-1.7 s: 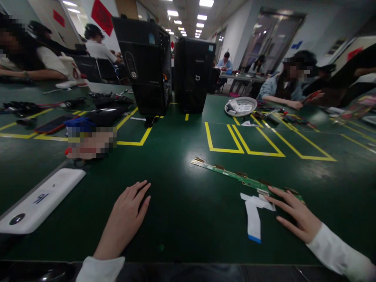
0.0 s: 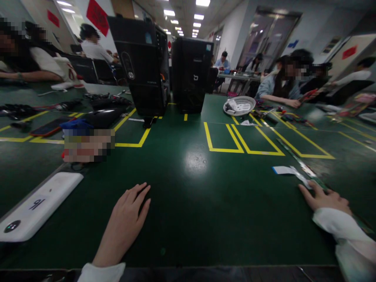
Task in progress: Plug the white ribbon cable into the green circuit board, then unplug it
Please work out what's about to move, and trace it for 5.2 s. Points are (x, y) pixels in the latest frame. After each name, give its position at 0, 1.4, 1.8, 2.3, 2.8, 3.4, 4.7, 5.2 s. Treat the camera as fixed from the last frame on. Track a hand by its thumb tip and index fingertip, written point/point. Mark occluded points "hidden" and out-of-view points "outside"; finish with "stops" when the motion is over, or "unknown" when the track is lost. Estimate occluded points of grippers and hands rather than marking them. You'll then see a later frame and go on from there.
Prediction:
white ribbon cable: (291, 172) (278, 179) (220, 178) (168, 217) stops
long green circuit board: (305, 169) (306, 170) (306, 170) (306, 170) (306, 170) (308, 171) hidden (256, 180)
right hand: (301, 183)/(312, 184) (291, 184)/(290, 178) (234, 176)/(227, 169) (191, 210)/(179, 198) (212, 178)/(207, 164) (293, 166)/(308, 168) unknown

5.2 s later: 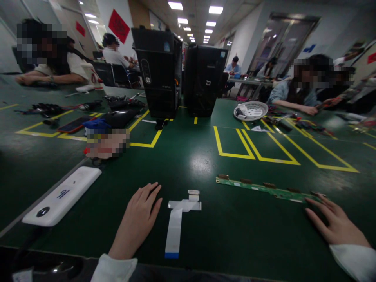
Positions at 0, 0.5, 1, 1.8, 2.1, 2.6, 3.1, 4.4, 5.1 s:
white ribbon cable: (176, 218) (176, 218) (176, 218) (176, 218) (178, 217) (184, 204) stops
long green circuit board: (268, 189) (214, 177) (183, 173) (183, 172) (183, 174) (185, 175) (185, 176) (184, 175) (181, 174)
left hand: (161, 200)/(161, 186) (161, 200)/(161, 186) (161, 200)/(161, 186) (161, 200)/(161, 186) (178, 208)/(182, 192) (201, 210)/(203, 193) (202, 206)/(203, 191) (177, 206)/(180, 189) (165, 202)/(165, 187)
right hand: (305, 211)/(301, 197) (251, 194)/(245, 181) (215, 190)/(213, 177) (216, 191)/(209, 180) (212, 197)/(206, 183) (212, 195)/(206, 182) (212, 196)/(206, 182) (212, 198)/(206, 182) (204, 203)/(197, 187)

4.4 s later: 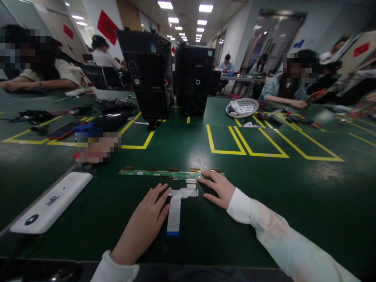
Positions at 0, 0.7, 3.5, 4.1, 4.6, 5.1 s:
white ribbon cable: (176, 201) (176, 202) hidden (253, 178) (210, 186) (178, 206)
long green circuit board: (172, 174) (168, 173) hidden (311, 173) stops
left hand: (169, 205)/(171, 188) (157, 202)/(158, 188) (156, 202)/(158, 187) (150, 200)/(155, 186) (91, 147)/(99, 147) (154, 184)/(165, 177)
right hand: (204, 195)/(198, 180) (196, 200)/(189, 185) unknown

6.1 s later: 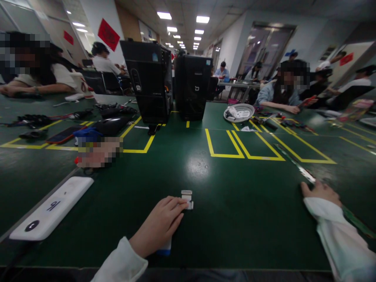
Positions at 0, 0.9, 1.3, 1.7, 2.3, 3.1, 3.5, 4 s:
white ribbon cable: (172, 217) (171, 218) (171, 218) (170, 218) (170, 219) (171, 218) (174, 214) (180, 202)
long green circuit board: (309, 177) (274, 185) (271, 185) (248, 177) (192, 174) (174, 174) (178, 174) (178, 174)
left hand: (182, 215)/(191, 205) (172, 210)/(181, 202) (172, 211)/(182, 203) (172, 212)/(182, 204) (172, 212)/(182, 204) (174, 211)/(184, 202) (190, 216)/(195, 199) (201, 211)/(198, 191)
right hand: (303, 179)/(314, 183) (286, 205)/(281, 192) (308, 201)/(321, 202) (288, 197)/(291, 186) (237, 188)/(231, 177) (208, 186)/(202, 178) (206, 191)/(201, 180) (206, 191)/(201, 180)

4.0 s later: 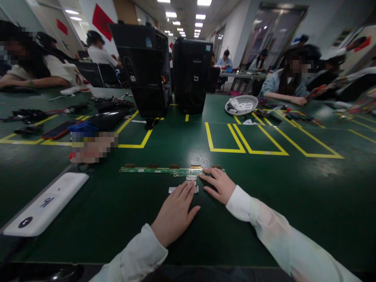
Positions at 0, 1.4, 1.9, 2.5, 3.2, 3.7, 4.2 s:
left hand: (199, 207)/(196, 187) (202, 205)/(196, 187) (201, 207)/(197, 188) (203, 206)/(197, 187) (204, 206)/(197, 186) (203, 205)/(198, 184) (192, 200)/(191, 183)

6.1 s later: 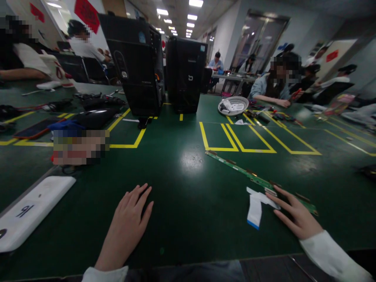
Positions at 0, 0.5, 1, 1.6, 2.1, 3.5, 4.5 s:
white ribbon cable: (256, 204) (266, 185) (273, 170) (275, 168) (251, 166) (163, 212) (163, 212)
long green circuit board: (254, 178) (274, 172) (290, 168) (295, 168) (295, 168) (295, 168) (258, 169)

